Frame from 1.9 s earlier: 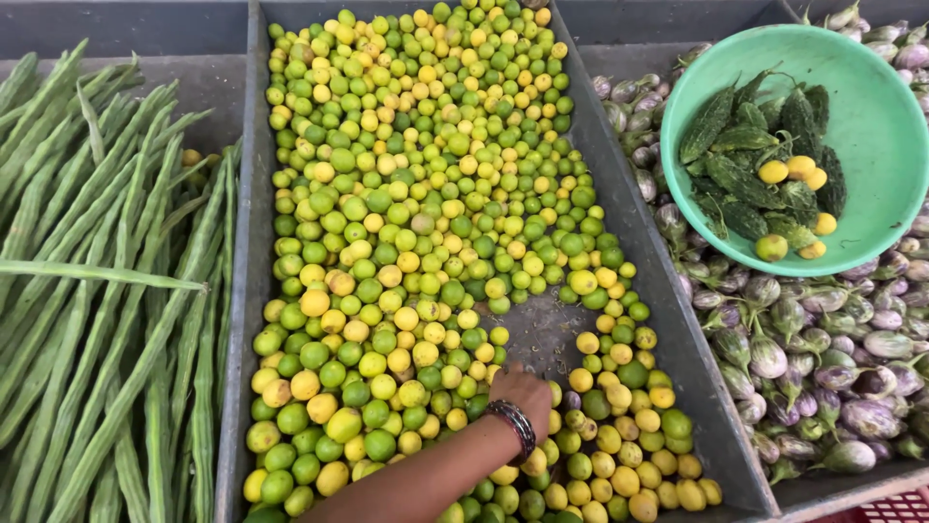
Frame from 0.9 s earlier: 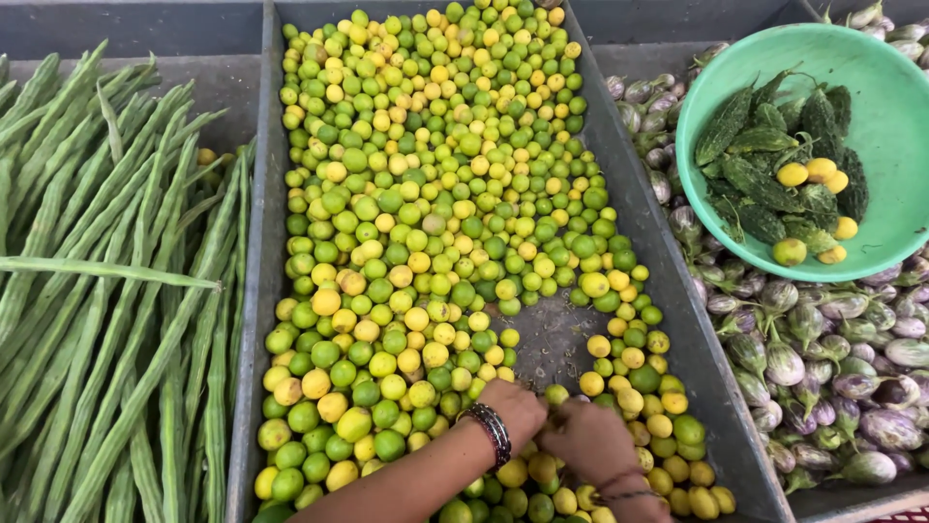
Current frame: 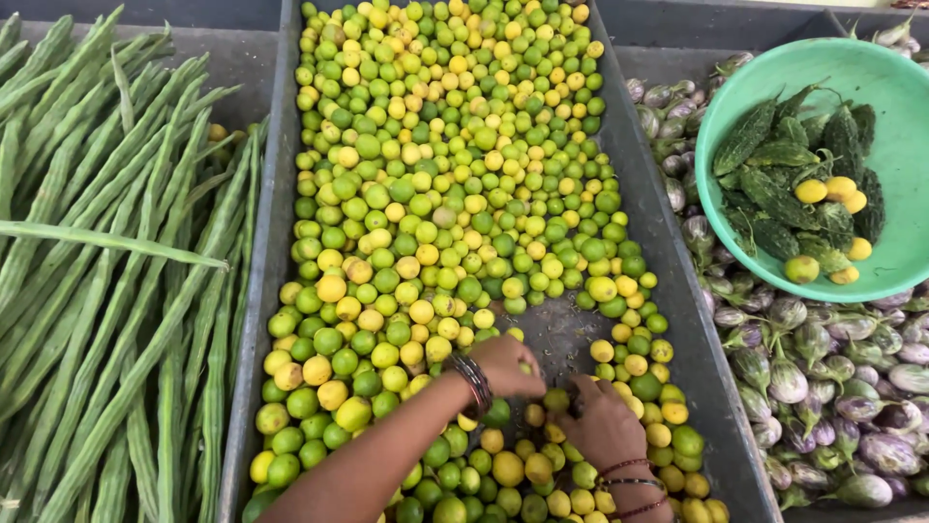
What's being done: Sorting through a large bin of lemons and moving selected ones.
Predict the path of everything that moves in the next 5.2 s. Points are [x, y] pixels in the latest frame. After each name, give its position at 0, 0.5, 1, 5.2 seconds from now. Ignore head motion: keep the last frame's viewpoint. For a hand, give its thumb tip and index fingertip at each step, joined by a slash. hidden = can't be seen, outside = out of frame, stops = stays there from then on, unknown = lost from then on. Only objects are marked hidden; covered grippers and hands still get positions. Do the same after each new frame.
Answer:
left hand: [540, 387]/[534, 386] [538, 449]/[536, 440] [562, 403]/[591, 400] [590, 369]/[606, 342]
right hand: [558, 408]/[569, 386] [582, 396]/[591, 385] [598, 446]/[595, 424] [777, 470]/[791, 461]

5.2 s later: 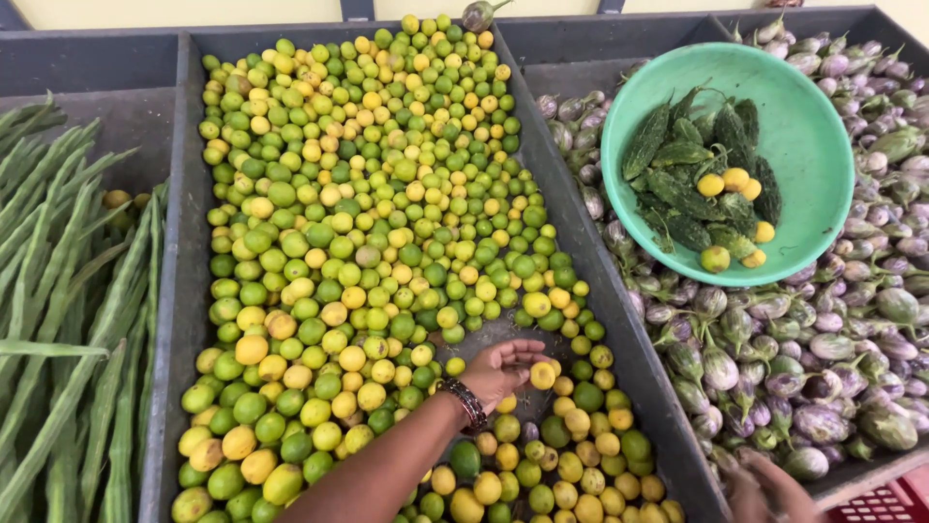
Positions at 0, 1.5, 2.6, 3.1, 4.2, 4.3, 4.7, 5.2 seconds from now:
handful of green and yellow lemons: hidden [465, 409] [475, 394] [475, 396] [467, 384] [470, 386] [472, 392] [472, 410]
left hand: [529, 379]/[541, 350] [481, 384]/[488, 377] [491, 397]/[500, 377] [470, 364]/[493, 368] [456, 350]/[484, 352] [458, 351]/[485, 353] [465, 358]/[486, 360] [473, 373]/[484, 394]
right hand: [708, 447]/[720, 436] [590, 362]/[594, 346] [524, 407]/[534, 390] [552, 359]/[551, 338] [570, 338]/[585, 329] [560, 342]/[577, 322] [514, 365]/[527, 336] [494, 383]/[495, 343]

